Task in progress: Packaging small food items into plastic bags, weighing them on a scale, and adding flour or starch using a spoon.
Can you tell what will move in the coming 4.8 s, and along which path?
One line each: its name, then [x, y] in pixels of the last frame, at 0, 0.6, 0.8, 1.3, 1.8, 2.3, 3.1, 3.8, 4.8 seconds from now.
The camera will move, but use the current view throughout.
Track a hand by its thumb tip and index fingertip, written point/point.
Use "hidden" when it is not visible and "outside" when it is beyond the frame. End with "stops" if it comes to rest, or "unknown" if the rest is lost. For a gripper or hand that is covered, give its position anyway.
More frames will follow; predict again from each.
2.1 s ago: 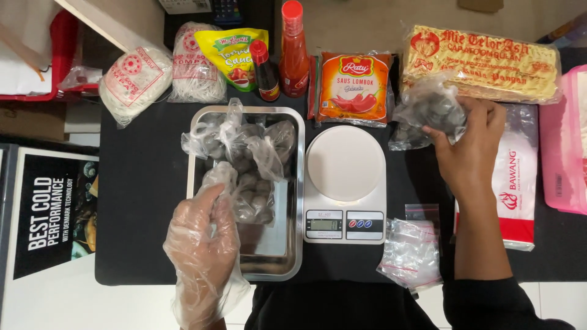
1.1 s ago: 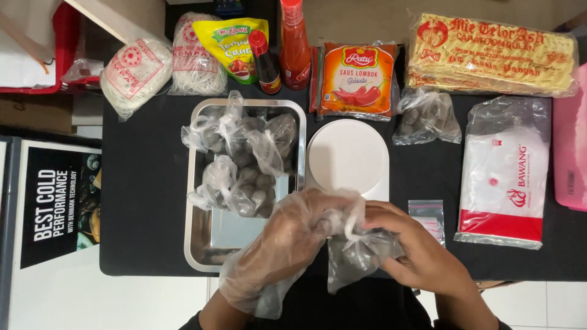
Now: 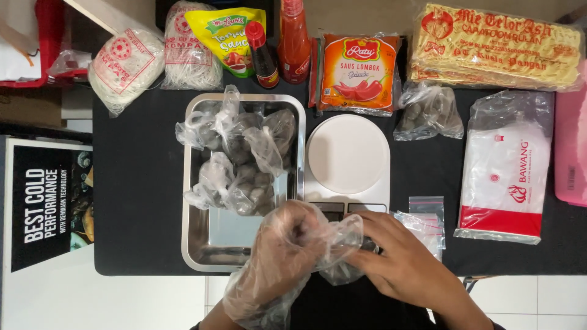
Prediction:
clear plastic bag of meatballs: [347, 252] [350, 252] [344, 261] [345, 253] [297, 254] [195, 240] [216, 232] [211, 238] [211, 238]
clear plastic bag of meatballs: [428, 112] [428, 112] [428, 112] [428, 112] [428, 112] [428, 112] [428, 112] [429, 120] [369, 260]
left hand: [326, 237]/[313, 234] [297, 239]/[335, 233] [308, 235]/[325, 234] [346, 281]/[339, 212] [300, 278]/[295, 229] [204, 244]/[189, 226] [229, 241]/[172, 204] [205, 235]/[155, 215] [340, 238]/[351, 224]
right hand: [362, 255]/[338, 253] [368, 260]/[362, 240] [372, 258]/[342, 240] [361, 255]/[345, 234] [360, 279]/[367, 238] [396, 232]/[403, 210] [443, 136]/[461, 110] [418, 141]/[440, 108] [376, 271]/[361, 241]

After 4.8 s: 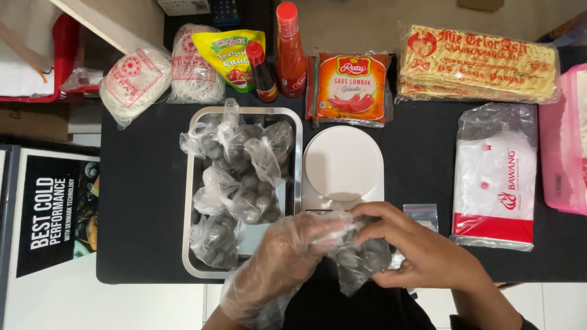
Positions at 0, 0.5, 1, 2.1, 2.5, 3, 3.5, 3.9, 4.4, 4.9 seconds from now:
clear plastic bag of meatballs: [360, 254] [338, 254] [343, 265] [324, 255] [249, 240] [258, 221] [262, 233] hidden hidden hidden
left hand: [335, 240]/[345, 225] [310, 227]/[328, 229] [312, 238]/[308, 210] [326, 258]/[330, 255] [258, 241]/[253, 260] [251, 244]/[275, 223] [245, 222]/[229, 254] [302, 214]/[297, 207] [310, 212]/[307, 184] [311, 211]/[312, 190]
right hand: [371, 273]/[356, 243] [346, 279]/[336, 245] [350, 285]/[332, 264] [333, 293]/[316, 281] [319, 286]/[302, 268] [307, 276]/[289, 264] [335, 263]/[315, 248] [401, 223]/[393, 205] [396, 217]/[398, 189] [386, 219]/[387, 194]

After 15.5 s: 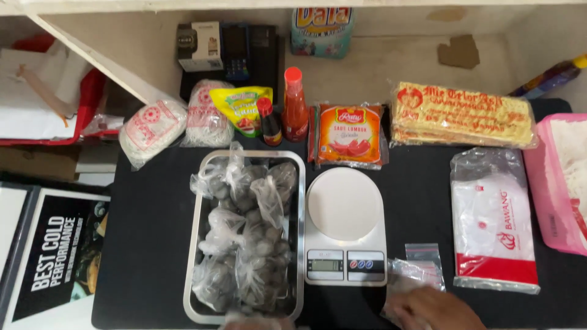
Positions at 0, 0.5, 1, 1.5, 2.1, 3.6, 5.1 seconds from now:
clear plastic bag of meatballs: [214, 283] [214, 283] [214, 283] [214, 283] [197, 284] [123, 279] [123, 279]
clear plastic bag of meatballs: [261, 278] [261, 278] [261, 278] [261, 278] [241, 276] [172, 272] [172, 272]
stainless steel tray: [246, 236] [246, 236] [246, 236] [250, 232] [228, 233] [159, 224] [159, 224]
left hand: outside [303, 254]/[303, 236] [222, 240]/[200, 239] [203, 229]/[195, 241] [182, 229]/[175, 243] [290, 242]/[278, 211] [300, 230]/[296, 208]
right hand: [391, 306]/[386, 293] [383, 261]/[388, 233] [387, 257]/[385, 233] [393, 259]/[391, 239] [397, 260]/[396, 236] [396, 232]/[395, 216] [380, 230]/[382, 209]

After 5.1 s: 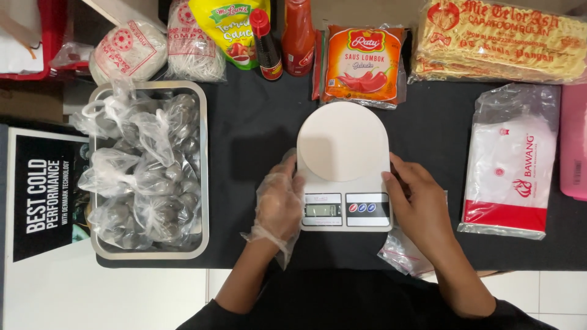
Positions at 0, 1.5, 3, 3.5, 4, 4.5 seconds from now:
white digital kitchen scale: [345, 167] [292, 173] stops
stack of small clear zip bags: [405, 249] [405, 249] [419, 224] [414, 216] [418, 221] [433, 219]
left hand: [301, 177]/[296, 154] [252, 186]/[247, 164] [391, 246]/[391, 219] [386, 234]/[387, 205] [387, 242]/[388, 213] [403, 236]/[405, 209]
right hand: [387, 177]/[391, 155] [331, 187]/[335, 162] [423, 233]/[432, 226] [416, 223]/[437, 198] [422, 228]/[437, 206] [441, 226]/[451, 210]

